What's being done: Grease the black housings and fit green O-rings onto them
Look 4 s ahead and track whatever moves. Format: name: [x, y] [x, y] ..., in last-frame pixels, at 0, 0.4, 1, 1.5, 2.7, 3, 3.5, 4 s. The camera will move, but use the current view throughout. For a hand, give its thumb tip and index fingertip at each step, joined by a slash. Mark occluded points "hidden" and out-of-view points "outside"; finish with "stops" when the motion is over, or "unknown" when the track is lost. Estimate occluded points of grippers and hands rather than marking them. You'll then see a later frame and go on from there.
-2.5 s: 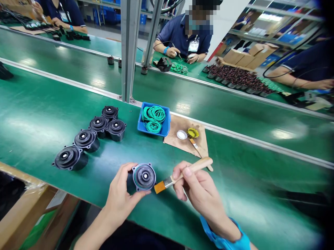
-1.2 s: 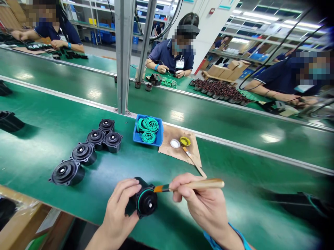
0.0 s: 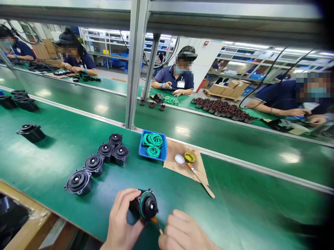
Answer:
wooden-handled brush with orange bristles: [183, 203] [182, 203] [183, 199] [303, 203] [169, 180] [174, 190] [174, 204] [173, 206]
black round housing: [145, 205] [140, 202] [163, 210] [286, 214] [283, 213] stops
black round housing: [120, 154] [120, 154] [120, 154] [122, 158] [152, 200] stops
left hand: [142, 210]/[139, 194] [144, 210]/[135, 192] [156, 214]/[152, 194] [115, 160]/[130, 153] [152, 214]/[144, 184] [151, 217]/[149, 193] [146, 207]/[148, 201] [143, 209]/[148, 217]

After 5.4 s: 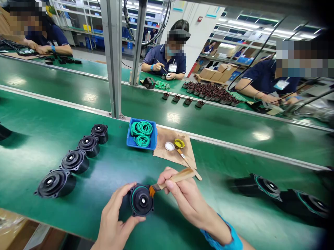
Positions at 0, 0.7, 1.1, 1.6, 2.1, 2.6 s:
wooden-handled brush with orange bristles: [171, 181] [174, 195] [167, 218] [160, 222] [178, 197] [173, 201]
black round housing: [141, 200] [142, 206] [142, 208] [139, 206] [144, 212] [151, 223]
green O-ring: [141, 200] [145, 209] [146, 209] [143, 206] [145, 212] [153, 224]
left hand: [142, 212]/[132, 185] [142, 209]/[140, 198] [142, 212]/[141, 199] [146, 213]/[134, 193] [149, 228]/[134, 192] [154, 240]/[140, 197]
right hand: [167, 179]/[164, 193] [165, 193]/[164, 206] [155, 213]/[152, 220] [166, 236]/[163, 245] [156, 249]/[168, 208] outside/[166, 213]

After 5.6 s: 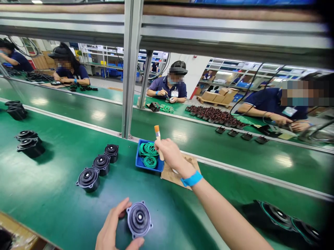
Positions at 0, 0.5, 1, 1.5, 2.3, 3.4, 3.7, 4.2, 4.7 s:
wooden-handled brush with orange bristles: [159, 143] [163, 192] [167, 214] [169, 214] [162, 182] [161, 182] [165, 181] [170, 199] [168, 201]
green O-ring: hidden [144, 217] [145, 217] [145, 216] [142, 188] [152, 184] [142, 185] [148, 186] [148, 189]
left hand: [137, 231]/[125, 200] [144, 236]/[134, 201] [149, 240]/[138, 205] [143, 229]/[138, 205] [137, 189]/[137, 194] [143, 194]/[145, 189] [147, 192]/[146, 197] [149, 191]/[150, 193] [144, 190]/[148, 199]
right hand: [155, 147]/[156, 151] [148, 202]/[158, 203] [150, 238]/[160, 228] [154, 223]/[154, 224] [145, 181]/[148, 187] [149, 177]/[148, 185] [147, 187]/[147, 174] [154, 195]/[148, 194] [153, 195]/[146, 197]

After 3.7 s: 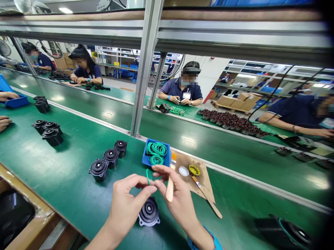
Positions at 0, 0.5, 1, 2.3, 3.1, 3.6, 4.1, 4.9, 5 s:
wooden-handled brush with orange bristles: [171, 178] [176, 193] [173, 195] [172, 210] [185, 218] [190, 204] [181, 205] [204, 215] [198, 216]
black round housing: [149, 212] [149, 212] [149, 212] [148, 210] [150, 209] [148, 217] [149, 219] [156, 228] [156, 228]
green O-ring: [149, 178] [155, 179] [154, 182] [149, 211] [150, 208] [149, 217] [150, 218] [157, 230] [158, 231]
left hand: [153, 185]/[152, 190] [155, 184]/[156, 187] [150, 183]/[153, 192] [149, 231]/[144, 205] [142, 217]/[144, 211] [155, 229]/[143, 203] [158, 232]/[143, 206] [154, 227]/[153, 215] [153, 227]/[153, 215]
right hand: [153, 181]/[154, 169] [160, 188]/[154, 186] [159, 189]/[152, 189] [155, 223]/[156, 209] [171, 222]/[163, 218] [188, 192]/[179, 212] [176, 196]/[175, 231] [192, 210]/[183, 217] [189, 209]/[181, 220]

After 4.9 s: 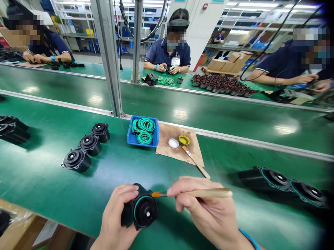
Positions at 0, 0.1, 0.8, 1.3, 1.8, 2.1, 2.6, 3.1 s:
wooden-handled brush with orange bristles: [189, 194] [183, 195] [181, 207] outside [178, 213] [181, 189] [181, 247] [180, 230]
black round housing: [142, 208] [142, 208] [146, 207] [144, 208] [145, 215] [147, 216] [143, 212] [139, 211]
green O-ring: [144, 210] [145, 210] [150, 209] [148, 205] [150, 210] [151, 215] [147, 206] [139, 207]
left hand: [142, 206]/[138, 197] [140, 207]/[139, 196] [134, 206]/[144, 199] [136, 208]/[139, 196] [134, 212]/[144, 203] [137, 210]/[144, 203] [136, 211]/[138, 197] [147, 226]/[133, 193]
right hand: [174, 192]/[165, 199] [171, 190]/[164, 202] [167, 203]/[163, 213] outside [171, 212]/[168, 236] [173, 183]/[177, 214] outside outside

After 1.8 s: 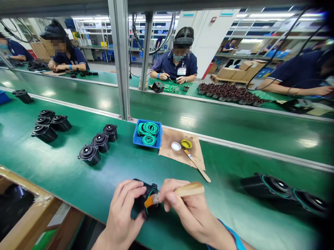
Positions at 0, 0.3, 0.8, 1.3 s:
wooden-handled brush with orange bristles: [173, 194] [178, 178] [173, 215] [173, 202]
green O-ring: [151, 199] [152, 203] [149, 195] [142, 196]
left hand: [138, 200]/[146, 191] [140, 198]/[146, 191] [139, 199]/[141, 186] [148, 213]/[137, 184]
right hand: [167, 191]/[164, 213] [171, 172]/[174, 199] [166, 218]/[157, 222] [189, 223]/[172, 222]

